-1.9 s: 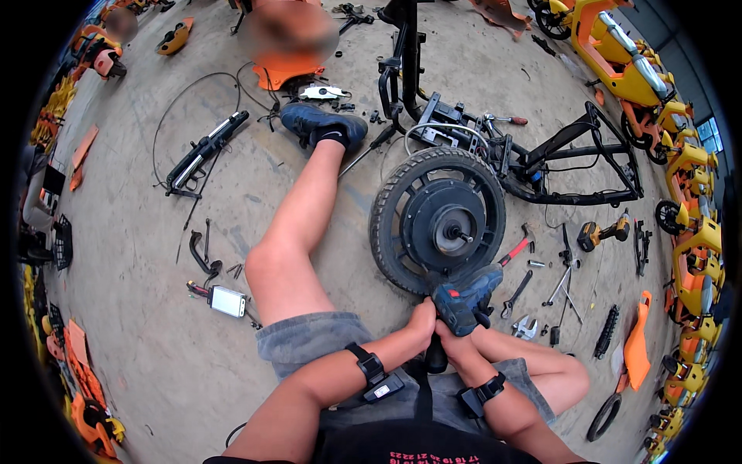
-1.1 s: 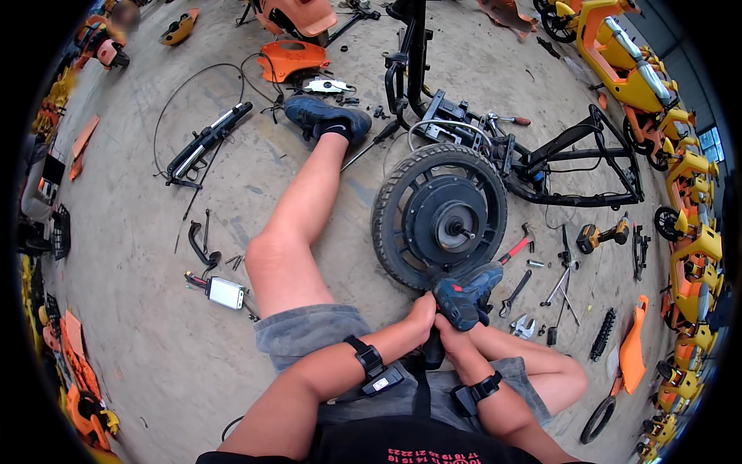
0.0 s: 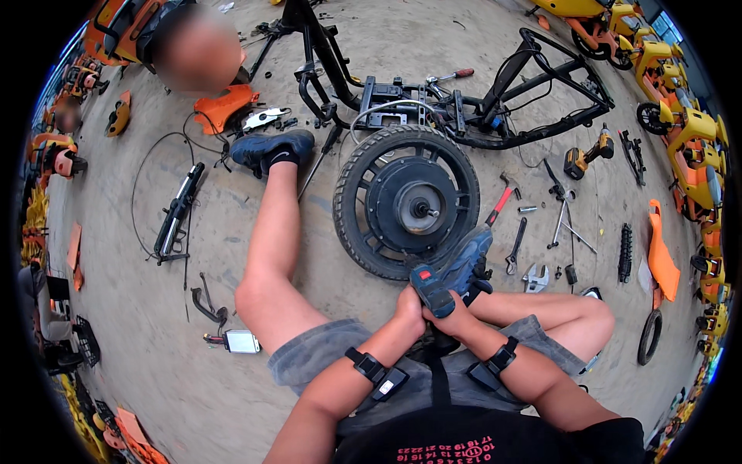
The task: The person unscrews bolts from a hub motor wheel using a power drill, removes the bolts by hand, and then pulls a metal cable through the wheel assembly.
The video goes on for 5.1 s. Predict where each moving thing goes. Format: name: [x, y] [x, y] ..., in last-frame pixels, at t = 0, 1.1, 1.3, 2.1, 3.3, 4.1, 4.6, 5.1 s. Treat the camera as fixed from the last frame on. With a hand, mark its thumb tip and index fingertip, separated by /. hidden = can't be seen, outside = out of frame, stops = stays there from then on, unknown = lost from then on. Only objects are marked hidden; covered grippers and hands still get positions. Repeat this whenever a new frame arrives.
blue cordless power drill: [431, 291] [436, 288] [435, 289] [433, 289] [429, 292] [436, 288] [437, 282] [438, 268]
left hand: [421, 278]/[435, 279] [409, 270]/[430, 270] [409, 270]/[430, 270] [409, 273]/[431, 272] [409, 274]/[433, 273] [409, 272]/[430, 271] [405, 259]/[433, 260] [409, 255]/[434, 253]
right hand: [421, 308]/[420, 300] [423, 308]/[423, 296] [424, 308]/[423, 296] [423, 305]/[424, 295] [428, 305]/[431, 291] [423, 306]/[424, 300] [422, 303]/[421, 288] [430, 295]/[427, 277]

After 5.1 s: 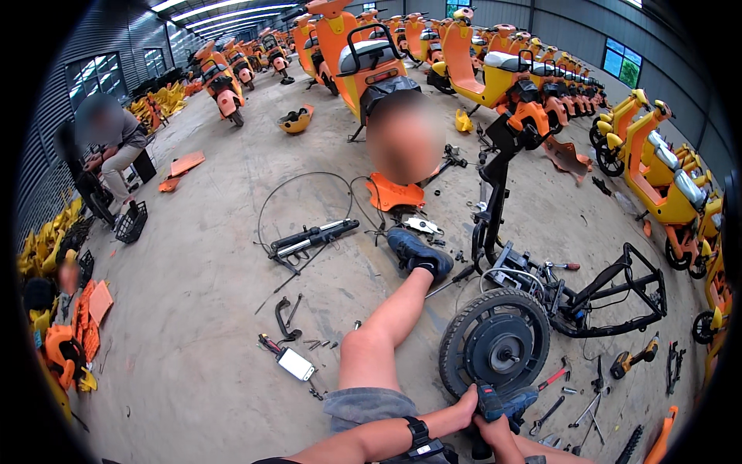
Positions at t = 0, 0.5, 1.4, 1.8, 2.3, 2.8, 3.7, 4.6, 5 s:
blue cordless power drill: [489, 403] [486, 416] [482, 418] [483, 417] [485, 417] [486, 410] [498, 409] [495, 402] [492, 398]
right hand: [474, 418]/[478, 405] [472, 427]/[475, 416] [469, 430]/[472, 425] [469, 430]/[472, 425] [470, 429]/[472, 424] [473, 426]/[475, 413] [476, 419]/[481, 401] [472, 410]/[474, 399] [471, 409]/[473, 401]

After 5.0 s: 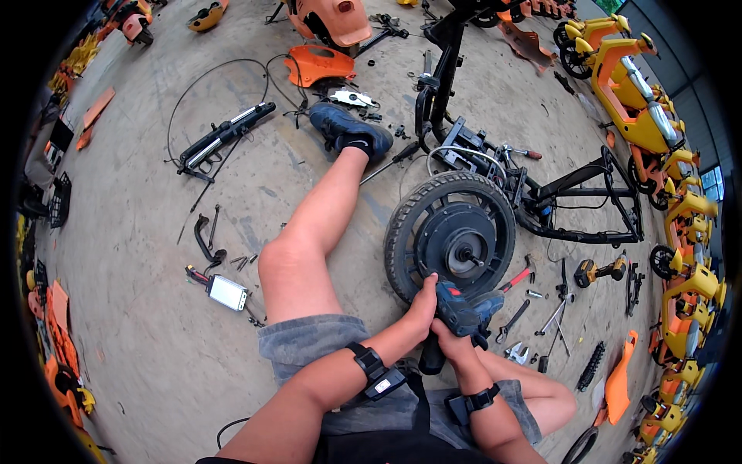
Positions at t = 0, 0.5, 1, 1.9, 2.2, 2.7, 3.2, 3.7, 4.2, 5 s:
blue cordless power drill: [456, 309] [438, 310] [434, 304] [429, 306] [432, 309] [432, 309] [434, 308] [452, 299] [461, 310] [457, 305]
left hand: [428, 274]/[450, 289] [419, 271]/[439, 288] [421, 270]/[438, 285] [419, 271]/[435, 288] [419, 271]/[438, 290] [421, 270]/[434, 287] [423, 269]/[437, 285] [408, 268]/[424, 277] [385, 247]/[409, 252] [377, 241]/[395, 246]
right hand: [433, 324]/[434, 313] [425, 324]/[428, 315] [424, 320]/[426, 311] [421, 321]/[425, 312] [431, 316]/[435, 305] [419, 320]/[424, 308] [420, 324]/[420, 314] [428, 311]/[426, 306] [434, 308]/[428, 313] [431, 318]/[430, 313]

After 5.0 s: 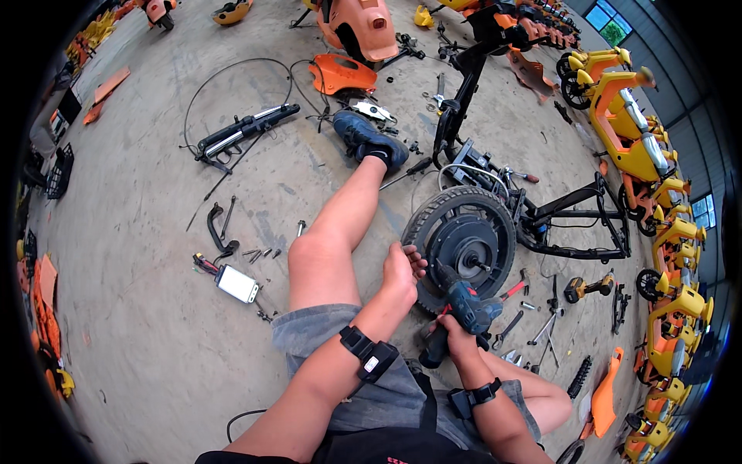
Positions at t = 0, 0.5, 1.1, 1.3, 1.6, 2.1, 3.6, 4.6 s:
blue cordless power drill: [466, 306] [465, 306] [465, 308] [459, 310] [446, 309] [438, 322] [460, 297] [465, 305]
left hand: [396, 243]/[413, 249] [400, 243]/[416, 249] [403, 247]/[418, 253] [405, 247]/[418, 253] [407, 247]/[419, 253] [408, 249]/[420, 255] [431, 318]/[441, 327] [432, 321]/[449, 331]
right hand: [442, 317]/[441, 313] [440, 316]/[439, 313] [440, 318]/[439, 315] [433, 319]/[434, 316] [428, 323]/[430, 317] [438, 330]/[445, 320] [442, 307]/[443, 302] [443, 318]/[443, 315]

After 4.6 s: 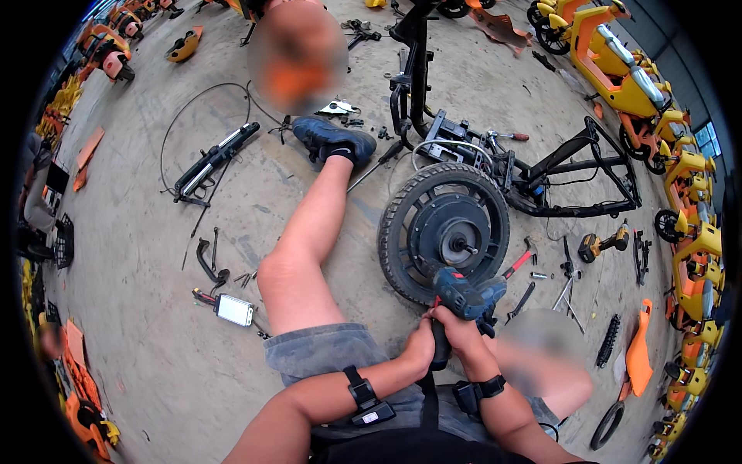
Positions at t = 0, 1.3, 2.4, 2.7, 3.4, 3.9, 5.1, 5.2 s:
blue cordless power drill: [457, 293] [450, 293] [453, 290] [454, 290] [449, 290] [449, 291] [442, 286] [440, 283]

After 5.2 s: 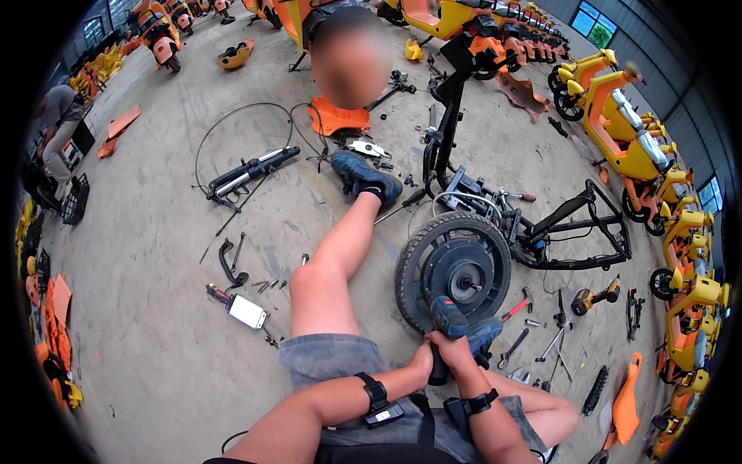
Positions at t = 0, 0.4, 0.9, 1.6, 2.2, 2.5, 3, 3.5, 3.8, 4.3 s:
blue cordless power drill: [448, 317] [453, 319] [464, 349] outside [511, 424] [516, 410] [508, 401] hidden hidden hidden
left hand: [434, 337]/[449, 342] [442, 334]/[454, 346] [444, 358]/[445, 369] [444, 316]/[444, 322] [426, 306]/[425, 287] [403, 311]/[408, 310] [388, 302]/[378, 280] [519, 257]/[521, 261] [521, 207]/[520, 195] [560, 177]/[580, 198]
right hand: [434, 336]/[432, 331] [438, 335]/[438, 328] [447, 360]/[449, 351] outside [503, 442]/[506, 439] [516, 424]/[528, 416] [502, 417]/[521, 403] [578, 283]/[582, 260] [538, 291]/[522, 284] [611, 223]/[594, 175]

